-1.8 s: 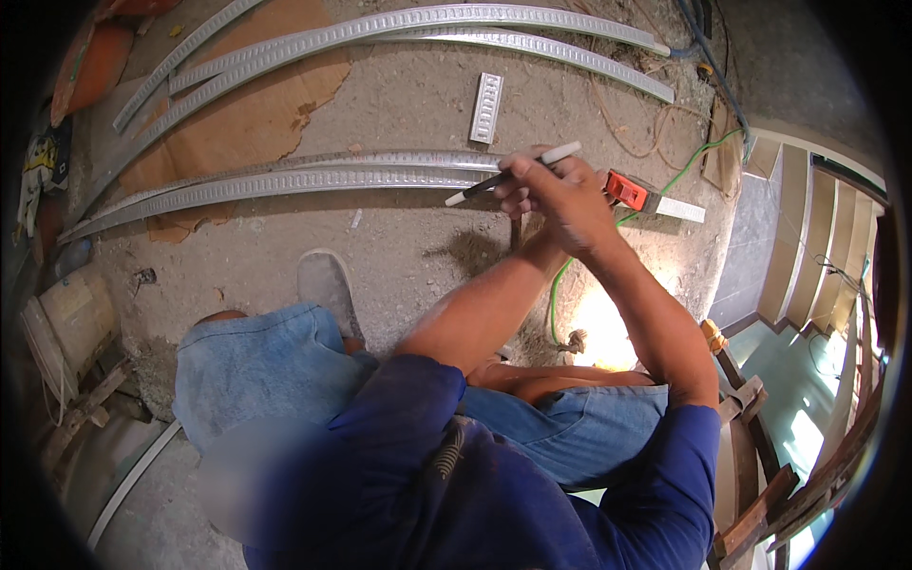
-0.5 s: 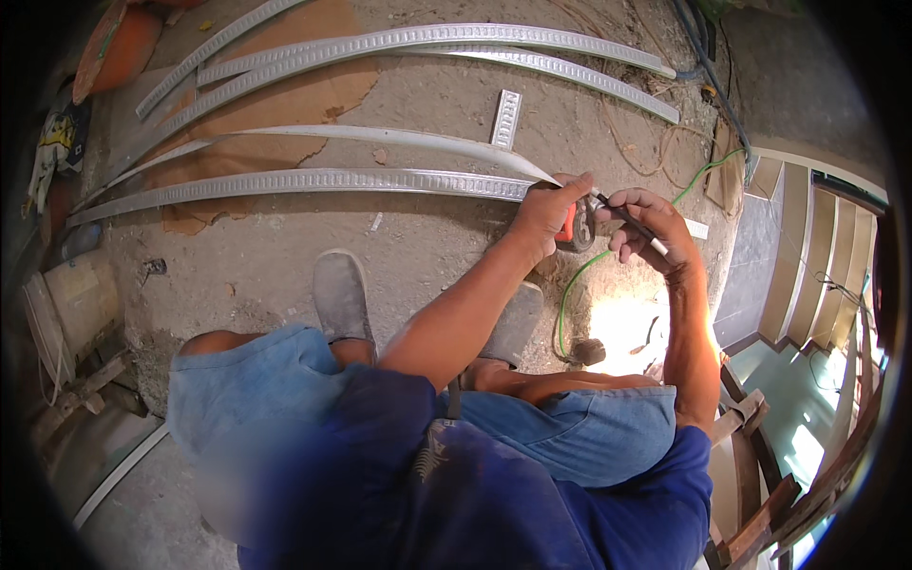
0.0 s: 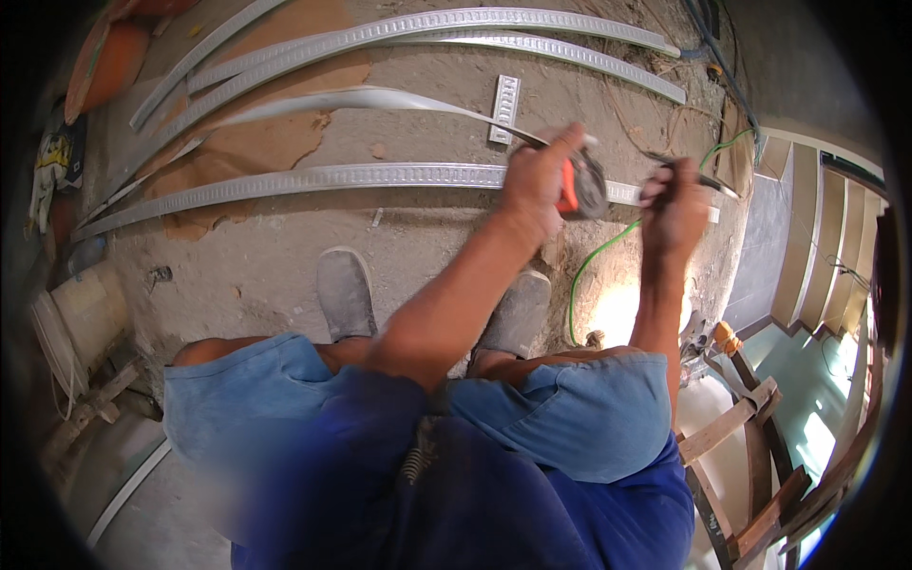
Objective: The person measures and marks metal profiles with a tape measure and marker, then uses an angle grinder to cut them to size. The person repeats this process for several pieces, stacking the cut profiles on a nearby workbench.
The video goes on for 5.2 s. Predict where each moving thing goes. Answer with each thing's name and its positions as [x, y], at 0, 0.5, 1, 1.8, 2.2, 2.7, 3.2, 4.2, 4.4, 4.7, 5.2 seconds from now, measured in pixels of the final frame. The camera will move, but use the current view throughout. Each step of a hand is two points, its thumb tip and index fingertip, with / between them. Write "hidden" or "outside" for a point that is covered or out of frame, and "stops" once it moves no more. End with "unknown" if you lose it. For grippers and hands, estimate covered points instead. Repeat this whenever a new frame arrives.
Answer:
black marker with white ends: [693, 174] [510, 185] [506, 192] [502, 188] [504, 173] [499, 169] [481, 92] [457, 66] stops
orange and black tape measure: [580, 187] [387, 98] [352, 138] [355, 159] [394, 187] [411, 199] [389, 185] [582, 279] [553, 257] [540, 244] [421, 130]
left hand: [578, 122]/[583, 133] [426, 30]/[424, 53] [356, 83]/[364, 99] [357, 99]/[366, 115] [399, 124]/[409, 141] [420, 134]/[431, 148] [381, 120]/[393, 136] [221, 136]/[227, 145] [233, 132]/[235, 144] [197, 135]/[204, 137] [255, 73]/[271, 66]
right hand: [696, 168]/[678, 172] [486, 182]/[482, 181] [472, 188]/[473, 179] [475, 186]/[474, 182] [464, 165]/[456, 151] [454, 154]/[466, 154] [457, 104]/[470, 102] [580, 315]/[556, 262] [550, 295]/[532, 233] [537, 282]/[525, 212] [417, 169]/[423, 110]

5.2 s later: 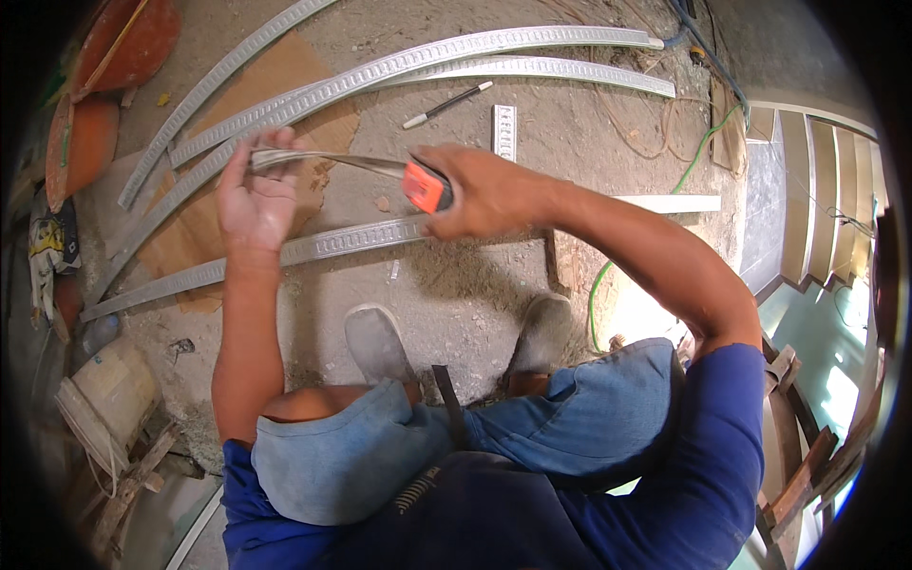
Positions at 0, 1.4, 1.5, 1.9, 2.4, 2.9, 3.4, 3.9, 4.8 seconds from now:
orange and black tape measure: [428, 187] [369, 119] stops
long silver metal profile with yellow label: [385, 234] [512, 205] [526, 193] [531, 189] [519, 184] [519, 184] [519, 184] [519, 184] [454, 187]
small wooden block: [561, 254] [575, 213] [584, 208] stops
green angle grinder: hidden [684, 327] [684, 327] [684, 327] [672, 325] [720, 286] [733, 280] [730, 286] [670, 278]
left hand: [241, 147]/[256, 135] [490, 225]/[506, 187] [505, 213]/[520, 177] [515, 209]/[523, 174] [616, 323]/[623, 293] [664, 321]/[671, 268] [662, 323]/[691, 296] [652, 329]/[688, 307] [392, 227]/[391, 178]
right hand: [433, 231]/[424, 160] [553, 248]/[574, 236] [559, 242]/[580, 226] [616, 294]/[628, 287] [659, 307]/[657, 302] [698, 280]/[679, 261] [713, 253]/[689, 243] [707, 272]/[691, 258] [645, 289]/[656, 263]

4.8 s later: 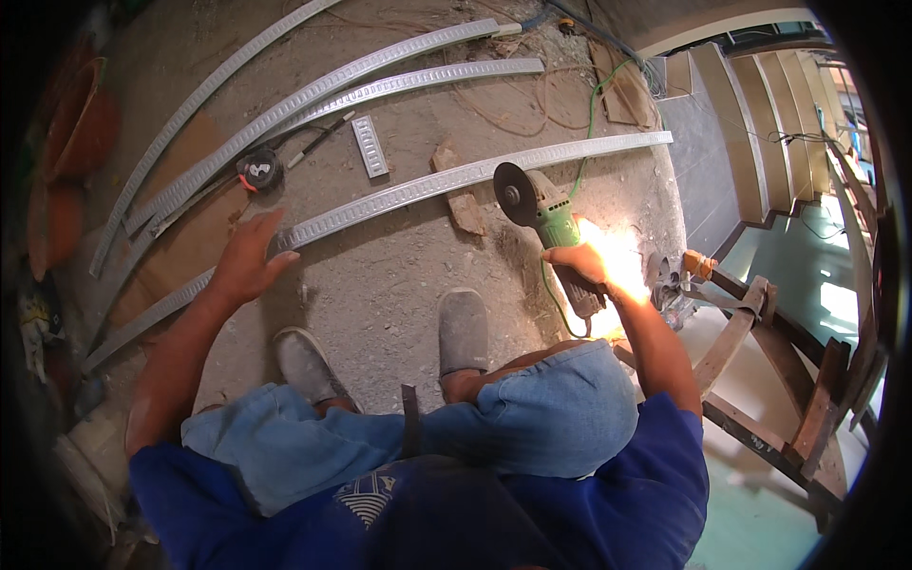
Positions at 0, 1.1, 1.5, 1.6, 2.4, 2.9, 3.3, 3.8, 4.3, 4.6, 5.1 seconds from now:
long silver metal profile with yellow label: [349, 214] [348, 218] [346, 219] [347, 219] [342, 221] [344, 220] [344, 220] [345, 221] [335, 221] stops
green angle grinder: [556, 232] [543, 225] [545, 223] [545, 222] [544, 221] [544, 221] [541, 212] [536, 205] [551, 194] [550, 216] [539, 219]
left hand: [288, 254]/[281, 213] [279, 258]/[279, 231] [278, 257]/[280, 231] [279, 257]/[280, 231] [283, 255]/[283, 231] [284, 255]/[284, 229] [285, 255]/[285, 230] [286, 256]/[287, 231] [277, 256]/[271, 241] stops
right hand: [546, 256]/[558, 229] [538, 250]/[553, 225] [539, 249]/[554, 225] [538, 249]/[554, 223] [539, 247]/[559, 210] [541, 244]/[558, 214] [539, 237]/[549, 214] [535, 229]/[545, 208] [547, 218]/[557, 195] [548, 243]/[560, 217] [535, 244]/[544, 216]

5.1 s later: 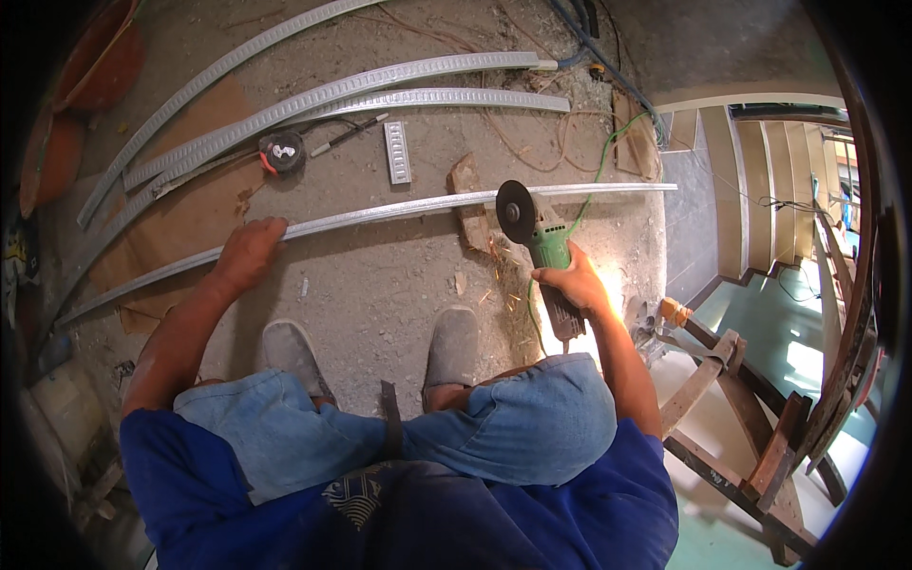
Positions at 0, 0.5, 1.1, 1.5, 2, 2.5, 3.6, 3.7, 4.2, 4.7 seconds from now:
green angle grinder: [550, 254] [550, 247] [550, 238] [551, 238] [549, 234] [558, 245] [544, 256] stops
right hand: [537, 275]/[548, 249] [537, 267]/[546, 245] [537, 259]/[548, 237] [539, 261]/[550, 238] [535, 256]/[545, 235] [544, 267]/[553, 244] [532, 279]/[543, 254] stops

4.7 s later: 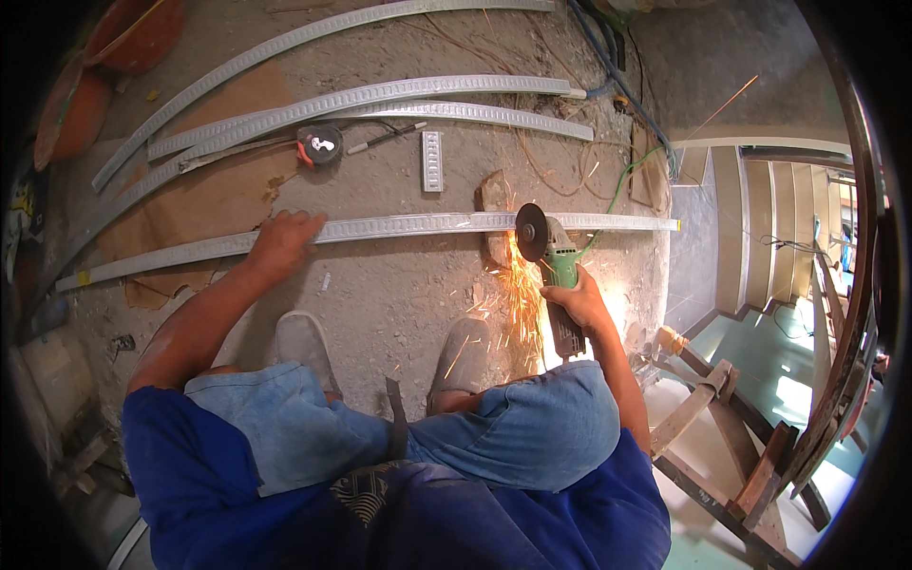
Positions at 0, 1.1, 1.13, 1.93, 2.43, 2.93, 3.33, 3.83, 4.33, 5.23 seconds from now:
long silver metal profile with yellow label: [370, 227] [370, 232] [370, 230] [366, 229] [354, 223] [354, 223] [354, 223] [334, 225] [464, 183] [826, 187]
green angle grinder: [560, 271] [560, 272] [560, 270] [587, 243] [596, 225] [600, 281] [604, 293] [598, 293] stops
left hand: [309, 252]/[322, 219] [309, 254]/[323, 222] [309, 253]/[323, 222] [317, 244]/[324, 209] [538, 307]/[571, 296] [535, 326]/[564, 313] [505, 322]/[529, 301] [422, 245]/[439, 209] [450, 220]/[468, 175] [318, 237]/[348, 166]
right hand: [545, 291]/[556, 272] [545, 290]/[556, 270] [546, 289]/[556, 269] [574, 253]/[581, 242] [594, 216]/[573, 213] [611, 291]/[594, 275] [637, 306]/[623, 290] [601, 303]/[584, 295] [558, 281]/[565, 276] unknown

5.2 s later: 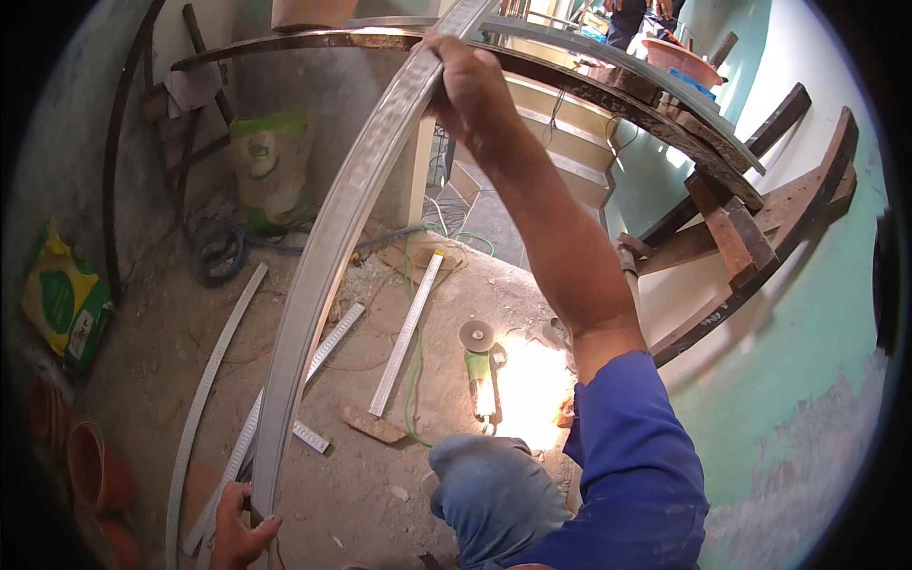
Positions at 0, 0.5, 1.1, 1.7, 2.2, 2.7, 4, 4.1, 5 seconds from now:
long silver metal profile with yellow label: [353, 192] [447, 114] [461, 98] [516, 45] [445, 111] [358, 219] stops
left hand: [275, 522]/[253, 486] [344, 419]/[319, 383] [391, 293]/[367, 265] [411, 279]/[376, 256] [290, 325]/[280, 312] [189, 479]/[185, 485] [242, 502]/[218, 485] [249, 515]/[233, 503] [240, 507]/[224, 495]
right hand: [430, 41]/[415, 55] [473, 48]/[471, 61] [461, 79]/[463, 84] [482, 79]/[484, 84] [443, 112]/[446, 114] [372, 287]/[367, 290] [377, 464]/[370, 454] stops

